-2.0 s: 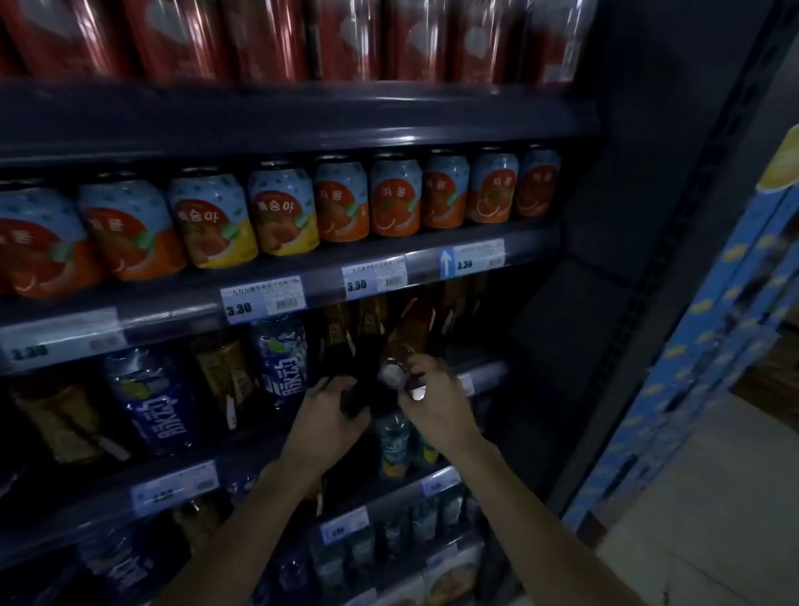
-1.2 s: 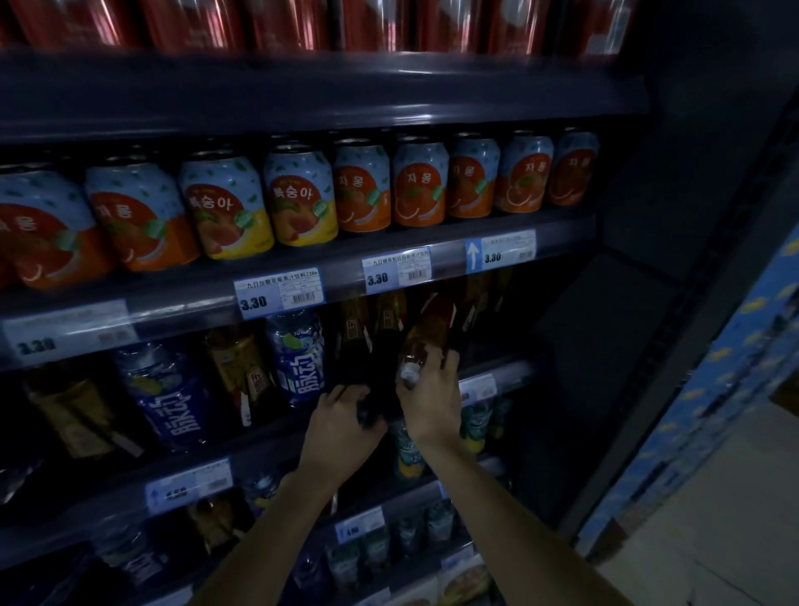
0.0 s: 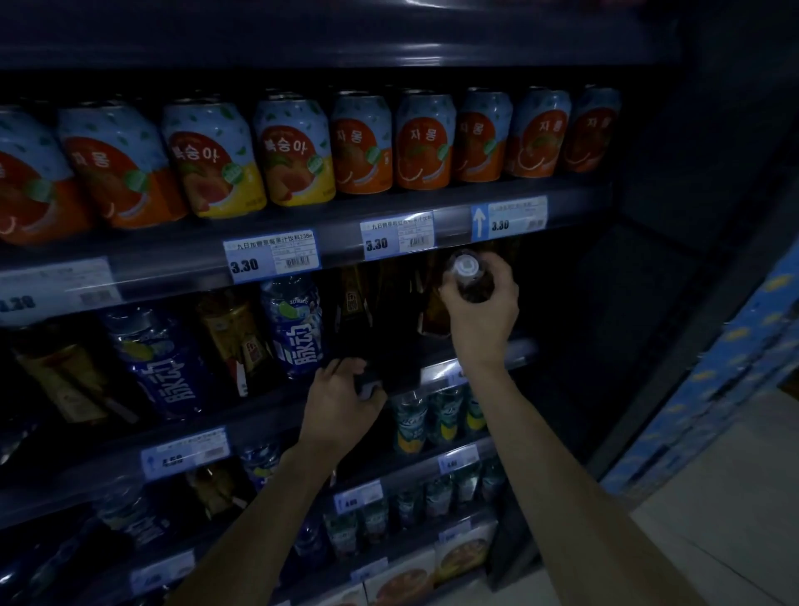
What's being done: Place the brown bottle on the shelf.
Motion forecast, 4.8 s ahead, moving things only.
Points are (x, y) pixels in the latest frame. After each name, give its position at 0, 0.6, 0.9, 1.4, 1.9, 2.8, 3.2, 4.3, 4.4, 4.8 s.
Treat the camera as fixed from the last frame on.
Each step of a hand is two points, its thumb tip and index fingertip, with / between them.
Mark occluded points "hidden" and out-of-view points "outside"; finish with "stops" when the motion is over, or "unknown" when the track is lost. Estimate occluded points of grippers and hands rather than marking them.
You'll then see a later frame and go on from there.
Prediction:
brown drink bottle with white cap: (457, 287) (448, 289) (442, 288) (441, 287) (449, 282) (443, 281) (438, 277) stops
left hand: (375, 384)/(360, 361) (375, 388)/(359, 363) (375, 386)/(360, 360) (372, 393)/(360, 363) (372, 385)/(360, 362) (373, 386)/(361, 363) (373, 385)/(361, 366) (375, 375)/(357, 353) (365, 377)/(350, 356) (241, 437)/(216, 407)
right hand: (444, 279)/(475, 254) (426, 296)/(463, 271) (425, 305)/(457, 288) (418, 302)/(461, 284) (428, 309)/(468, 287) (430, 309)/(461, 287) (433, 305)/(458, 285) (421, 322)/(441, 310) (408, 332)/(429, 316) (289, 395)/(316, 364)

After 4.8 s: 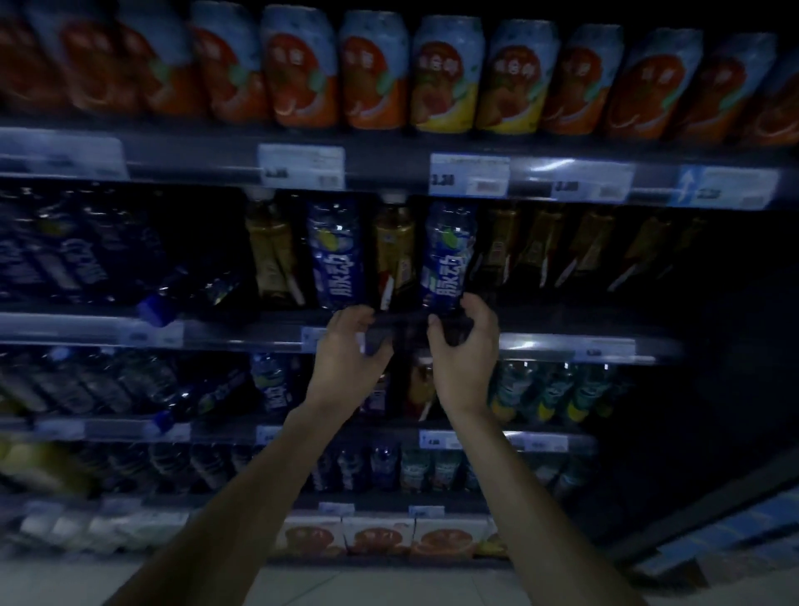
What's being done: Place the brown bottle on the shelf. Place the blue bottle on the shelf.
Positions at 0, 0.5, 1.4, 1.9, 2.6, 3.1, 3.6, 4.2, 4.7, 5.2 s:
large blue drink bottle: (194, 294) (194, 294) (209, 287) (177, 273) (161, 257) (164, 250) (190, 243) (181, 238) stops
left hand: (387, 337)/(370, 307) (191, 335)/(168, 308) (189, 312)/(162, 296) (155, 288)/(118, 276) (122, 243)/(100, 233) (127, 219)/(109, 209) (172, 222)/(151, 213) (162, 218)/(137, 203) (157, 225)/(133, 204) (180, 244)/(134, 216)
right hand: (434, 314)/(461, 296) (245, 312)/(276, 287) (235, 338)/(257, 308) (234, 338)/(256, 309) (237, 340)/(257, 308) stops

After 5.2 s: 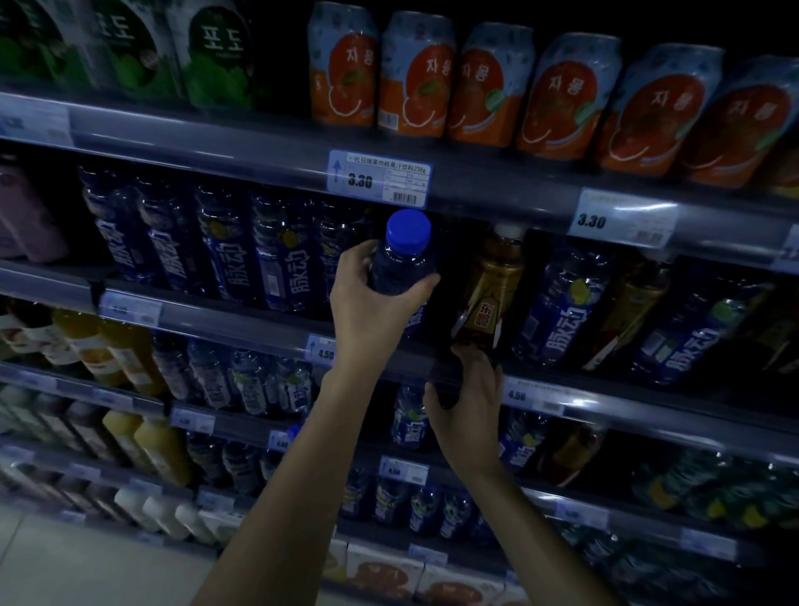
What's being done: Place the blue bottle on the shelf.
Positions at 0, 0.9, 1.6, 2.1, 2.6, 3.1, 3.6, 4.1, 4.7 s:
large blue drink bottle: (402, 265) (395, 283) (403, 254) (409, 256) (411, 269) (414, 270) (421, 279) (430, 285) (430, 285)
left hand: (436, 276)/(382, 239) (430, 295)/(382, 262) (432, 256)/(389, 228) (437, 256)/(372, 219) (429, 285)/(373, 242) (421, 307)/(384, 273) (424, 318)/(398, 284) (405, 321)/(380, 286) (323, 403)/(307, 382)
right hand: (431, 381)/(452, 349) (429, 383)/(449, 349) (433, 384)/(452, 349) (431, 383)/(453, 348) (429, 380)/(452, 348) (430, 379)/(452, 346) (430, 379)/(452, 347) (429, 381)/(454, 347) (367, 443)/(382, 413)

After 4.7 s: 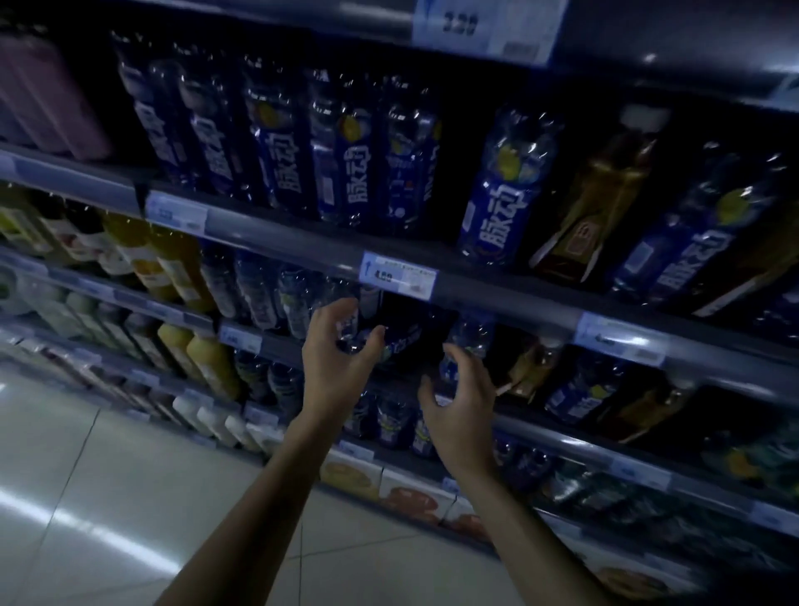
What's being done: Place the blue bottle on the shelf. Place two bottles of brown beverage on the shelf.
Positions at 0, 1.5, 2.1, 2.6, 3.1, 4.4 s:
small blue drink bottle: (399, 340) (379, 338) (396, 329) (407, 327) (410, 325) (420, 333)
left hand: (380, 327)/(362, 304) (385, 348)/(360, 331) (406, 320)/(383, 292) (415, 335)/(389, 303) (402, 352)/(402, 333) (435, 385)/(417, 353)
right hand: (423, 375)/(441, 346) (403, 399)/(419, 371) (402, 397)/(421, 372) (403, 400)/(420, 372) (405, 401)/(419, 372) (456, 404)/(473, 378)

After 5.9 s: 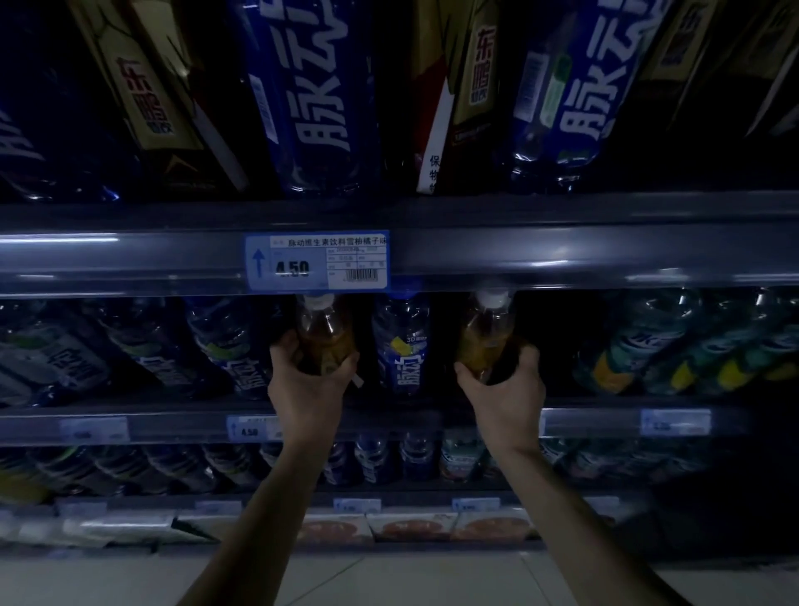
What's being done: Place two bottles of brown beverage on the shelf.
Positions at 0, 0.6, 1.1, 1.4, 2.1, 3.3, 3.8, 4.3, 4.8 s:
brown drink bottle with white cap: (325, 337) (326, 359) (362, 356) (547, 169) outside (769, 15) outside (777, 43) outside
brown drink bottle with white cap: (486, 337) (475, 381) (665, 375) hidden hidden outside outside outside outside
left hand: (355, 353)/(303, 333) (356, 400)/(305, 358) (408, 433)/(330, 356) (636, 297)/(480, 169) outside outside outside outside/(691, 63) outside
right hand: (455, 363)/(494, 344) (441, 413)/(490, 391) (520, 426)/(636, 376) (718, 325)/outside outside outside outside outside outside

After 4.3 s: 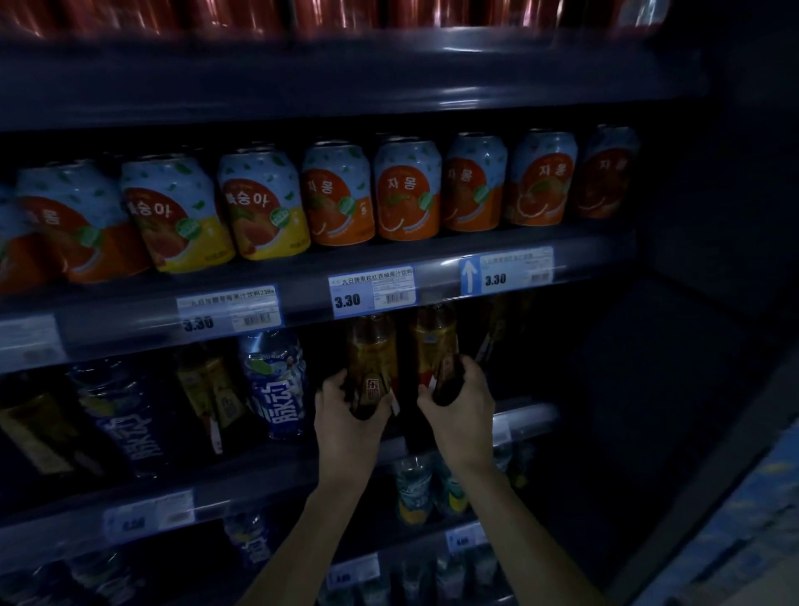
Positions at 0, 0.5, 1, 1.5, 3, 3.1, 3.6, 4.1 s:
brown drink bottle with white cap: (372, 362) (409, 360) (459, 348) (486, 343) stops
brown drink bottle with white cap: (436, 352) (467, 350) (512, 340) (536, 338) stops
left hand: (392, 394)/(347, 367) (431, 388)/(389, 364) (480, 379)/(435, 354) (507, 371)/(462, 347) (392, 414)/(356, 385) (356, 423)/(321, 397) (118, 472)/(67, 459) (42, 462)/outside
right hand: (420, 383)/(451, 355) (451, 381)/(484, 356) (496, 371)/(529, 349) (517, 366)/(554, 344) (429, 402)/(457, 378) (391, 410)/(422, 381) (173, 461)/(218, 421) (168, 440)/(209, 406)

